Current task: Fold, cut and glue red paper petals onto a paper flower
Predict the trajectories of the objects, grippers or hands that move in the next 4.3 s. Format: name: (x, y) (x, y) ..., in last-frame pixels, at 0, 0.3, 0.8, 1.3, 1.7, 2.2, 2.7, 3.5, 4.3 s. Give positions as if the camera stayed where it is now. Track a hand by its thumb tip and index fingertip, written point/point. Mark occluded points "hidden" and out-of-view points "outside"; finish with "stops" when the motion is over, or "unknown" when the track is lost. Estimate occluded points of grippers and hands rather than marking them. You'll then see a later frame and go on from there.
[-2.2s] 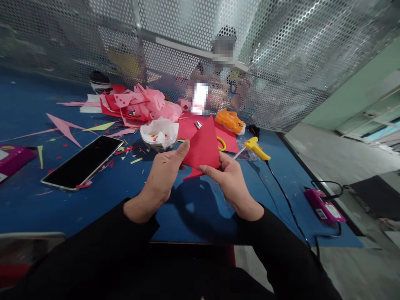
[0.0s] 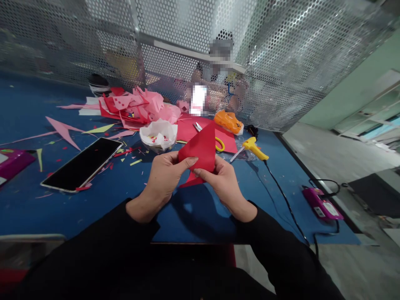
folded red paper: (199, 154) (202, 153) (201, 152) (199, 155) (201, 153) (206, 156) (211, 170) (200, 191) (191, 188)
left hand: (202, 157)/(197, 157) (200, 149)/(198, 161) (201, 153)/(195, 162) (200, 155)/(196, 155) (203, 156)/(199, 153) (205, 157)/(200, 162) (208, 172)/(199, 172) (191, 181)/(196, 175) (181, 196)/(187, 193)
right hand: (194, 169)/(197, 162) (196, 168)/(200, 158) (196, 168)/(200, 159) (194, 170)/(197, 160) (196, 166)/(199, 157) (203, 160)/(206, 155) (220, 150)/(220, 150) (226, 199)/(227, 182) (199, 195)/(190, 193)

